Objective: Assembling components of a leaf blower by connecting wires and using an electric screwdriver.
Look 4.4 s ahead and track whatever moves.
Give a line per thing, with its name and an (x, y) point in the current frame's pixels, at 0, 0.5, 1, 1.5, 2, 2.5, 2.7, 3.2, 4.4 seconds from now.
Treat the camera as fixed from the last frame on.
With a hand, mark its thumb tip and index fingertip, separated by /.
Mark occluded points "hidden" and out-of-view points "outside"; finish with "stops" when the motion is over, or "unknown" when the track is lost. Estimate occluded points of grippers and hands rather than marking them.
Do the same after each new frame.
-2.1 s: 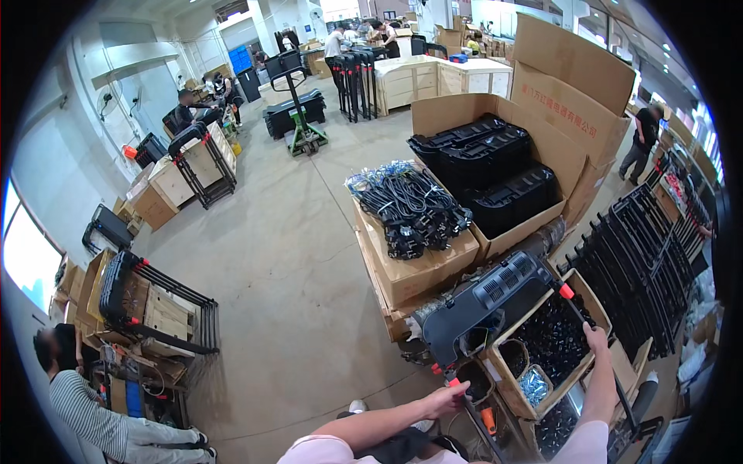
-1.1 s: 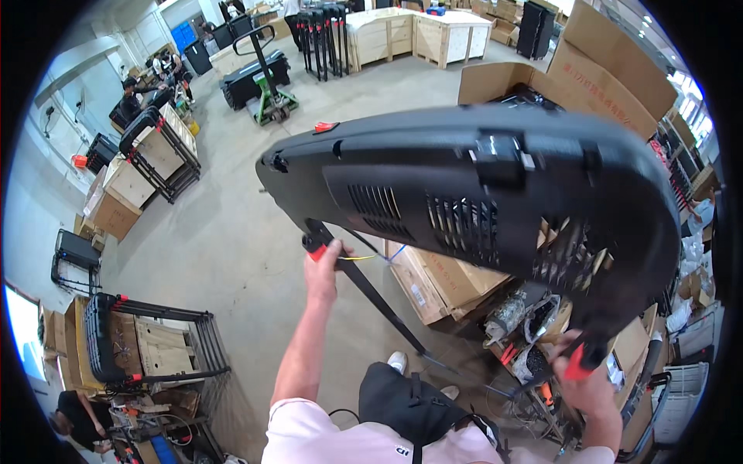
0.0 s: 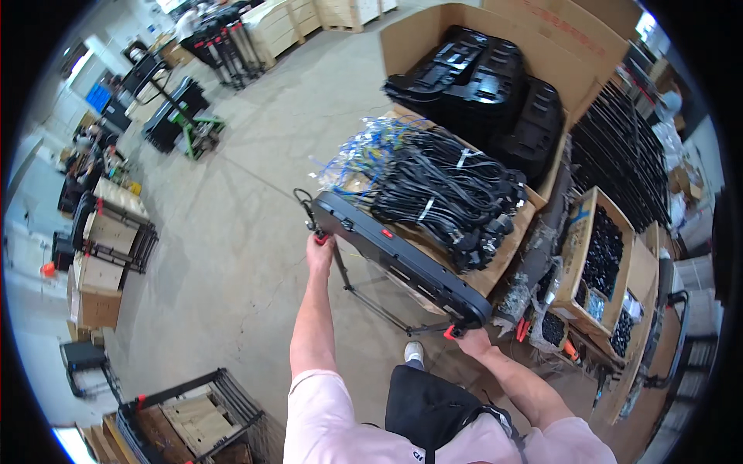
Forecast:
black tube frame with plastic console housing: (398, 260) (415, 263) (415, 263) (415, 263) (415, 263) (415, 263) (415, 263) (415, 263) hidden
black U-shaped tube frame with red clips: (677, 339) (677, 339) (677, 339) (677, 349) (665, 406) (635, 437) (632, 442) (711, 304) (644, 276)
left hand: (332, 238)/(323, 233) (399, 356)/(395, 357) (451, 350)/(443, 347) (535, 351)/(528, 344) (635, 404)/(632, 400) (625, 450)/(619, 448) (624, 451)/(620, 448) (640, 343)/(636, 342) (497, 279)/(492, 264)
right hand: (454, 332)/(456, 324) (501, 391)/(503, 387) (652, 390)/(651, 391) (667, 380)/(664, 382) (642, 424)/(637, 429) (554, 447)/(556, 435) (560, 437)/(560, 427) (624, 451)/(622, 444) (596, 389)/(597, 388)

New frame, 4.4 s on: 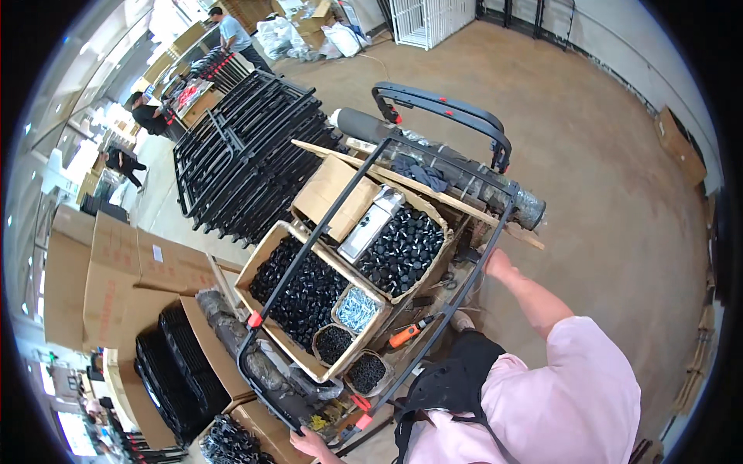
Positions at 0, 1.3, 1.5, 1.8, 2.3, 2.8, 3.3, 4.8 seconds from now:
black pneumatic drill with air hose: (476, 256) (531, 186) (531, 187) (527, 187) (527, 188) (531, 183) (390, 115) (381, 119)
left hand: (303, 430)/(292, 430) (527, 156)/(535, 172) (530, 165)/(533, 175) (527, 164)/(531, 174) (528, 165)/(532, 175) (533, 160)/(535, 169) (385, 97)/(392, 105) (370, 96)/(366, 110)
right hand: (481, 262)/(483, 254) (539, 196)/(546, 205) (538, 196)/(546, 205) (533, 194)/(542, 204) (531, 204)/(537, 208) (533, 198)/(536, 200) (397, 124)/(403, 124) (383, 125)/(390, 129)

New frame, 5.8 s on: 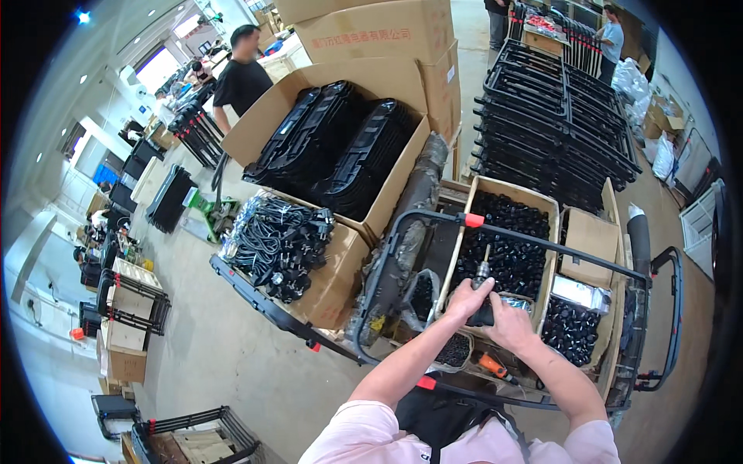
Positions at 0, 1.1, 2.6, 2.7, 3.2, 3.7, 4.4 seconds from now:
black pneumatic drill with air hose: (484, 299) (451, 278) (449, 272) (449, 272) (446, 276) (460, 279) (461, 279)
left hand: (491, 280)/(477, 290) (458, 258)/(442, 266) (456, 257)/(435, 262) (457, 259)/(436, 262) (452, 263)/(433, 268) (465, 268)/(447, 271) (466, 267)/(448, 270)
right hand: (489, 328)/(495, 295) (457, 300)/(465, 271) (457, 294)/(459, 276) (456, 295)/(459, 277) (454, 299)/(457, 283) (462, 304)/(472, 284) (464, 303)/(474, 283)

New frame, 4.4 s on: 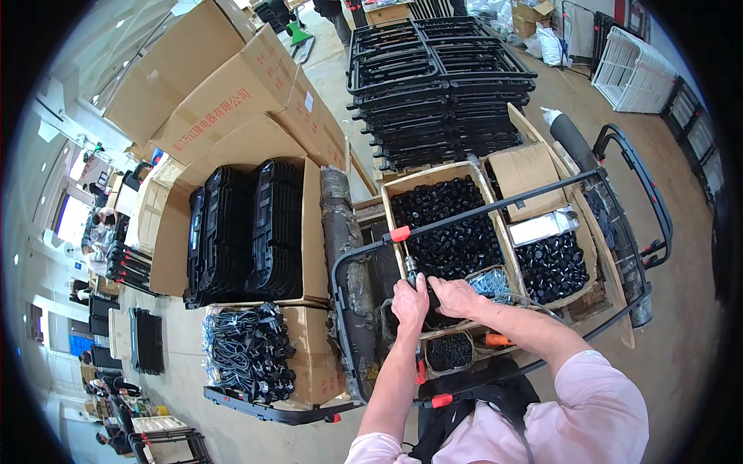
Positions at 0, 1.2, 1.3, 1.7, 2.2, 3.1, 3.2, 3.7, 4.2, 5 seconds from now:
black pneumatic drill with air hose: (423, 289) (421, 280) (422, 280) (418, 278) (420, 282) (442, 342) (451, 386) (445, 431) (443, 425) (441, 418)
left hand: (421, 276)/(407, 287) (421, 264)/(405, 275) (421, 264)/(405, 273) (420, 264)/(404, 273) (423, 268)/(406, 278) (440, 323)/(431, 330) (444, 372)/(444, 370) (444, 423)/(444, 426) (443, 417)/(440, 418) (440, 408)/(435, 409)
right hand: (439, 307)/(437, 285) (437, 298)/(433, 264) (437, 298)/(433, 265) (436, 297)/(429, 278) (437, 301)/(432, 282) (463, 360)/(454, 338) (473, 402)/(461, 383) (466, 445)/(455, 426) (457, 442)/(456, 423) (455, 438)/(453, 415)

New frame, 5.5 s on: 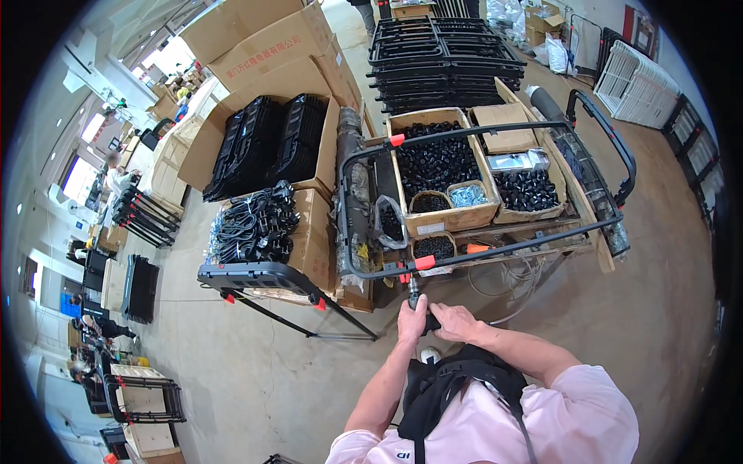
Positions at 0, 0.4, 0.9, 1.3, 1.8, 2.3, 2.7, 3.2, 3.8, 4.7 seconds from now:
black pneumatic drill with air hose: (423, 310) (422, 311) (423, 315) (428, 318) (439, 318) (437, 313) (436, 310) (436, 308) (437, 314) (532, 278)
left hand: (423, 296)/(417, 305) (424, 300)/(418, 308) (424, 306)/(419, 315) (429, 309)/(425, 318) (439, 307)/(434, 317) (436, 303)/(429, 313) (437, 298)/(429, 308) (437, 295)/(429, 304) (437, 303)/(430, 311) (503, 276)/(501, 273)
right hand: (437, 333)/(434, 307) (436, 335)/(435, 319) (437, 342)/(435, 324) (443, 345)/(441, 324) (453, 341)/(451, 318) (451, 338)/(452, 315) (450, 334)/(450, 307) (448, 333)/(447, 314) (449, 338)/(448, 321) (529, 299)/(537, 281)

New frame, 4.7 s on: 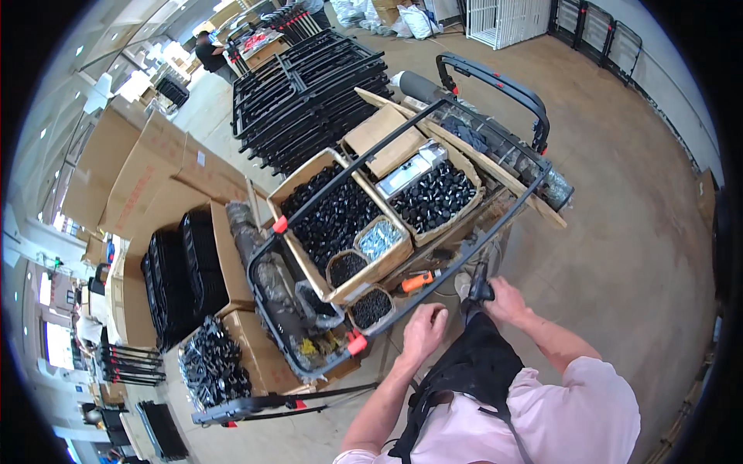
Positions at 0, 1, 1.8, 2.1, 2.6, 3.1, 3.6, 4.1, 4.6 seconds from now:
black pneumatic drill with air hose: (479, 288) (502, 230) stops
small black knob screw: hidden (388, 218) (426, 104) (429, 105) stops
small black knob screw: hidden hidden (454, 190) (494, 187) (538, 176) (550, 179) stops
left hand: (443, 313)/(441, 308) (398, 224)/(393, 222) (429, 104)/(426, 101) (431, 105)/(429, 101) (434, 105)/(437, 99) (431, 104)/(435, 100) (437, 104)/(439, 99) stops
right hand: (487, 306)/(488, 284) (515, 246)/(514, 245) (460, 193)/(453, 192) (495, 191)/(492, 187) (537, 183)/(536, 175) (553, 186)/(550, 175) (547, 187)/(550, 179) (546, 181)/(552, 176) (548, 181)/(558, 181)

